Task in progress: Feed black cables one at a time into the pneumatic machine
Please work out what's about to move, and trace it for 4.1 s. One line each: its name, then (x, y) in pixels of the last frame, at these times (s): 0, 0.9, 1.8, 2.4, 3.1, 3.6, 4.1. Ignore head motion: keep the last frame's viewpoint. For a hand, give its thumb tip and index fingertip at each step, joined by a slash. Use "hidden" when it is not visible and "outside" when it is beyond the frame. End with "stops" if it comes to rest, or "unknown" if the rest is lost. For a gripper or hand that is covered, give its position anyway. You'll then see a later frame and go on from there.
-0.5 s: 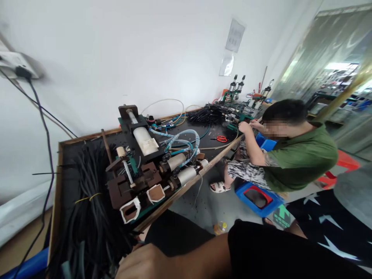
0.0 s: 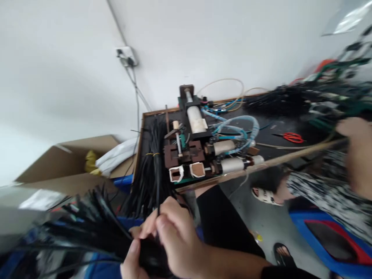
bundle of black cables: (108, 236) (116, 252) (120, 270) (135, 235) (136, 227) (137, 227) (114, 258)
single black cable: (159, 208) (185, 194) hidden hidden hidden hidden hidden
single black cable: hidden hidden (159, 224) (173, 205) (184, 189) (183, 188) hidden
left hand: (137, 239)/(141, 238) (165, 248)/(167, 251) (173, 258)/(173, 265) (181, 229)/(174, 234) (175, 228)/(173, 230) (174, 228)/(173, 227) (168, 236)/(162, 243)
right hand: (157, 218)/(149, 239) (189, 195)/(184, 211) (168, 216)/(178, 235) (182, 199)/(183, 210) (185, 191)/(181, 205) (184, 191)/(181, 203) (169, 215)/(174, 226)

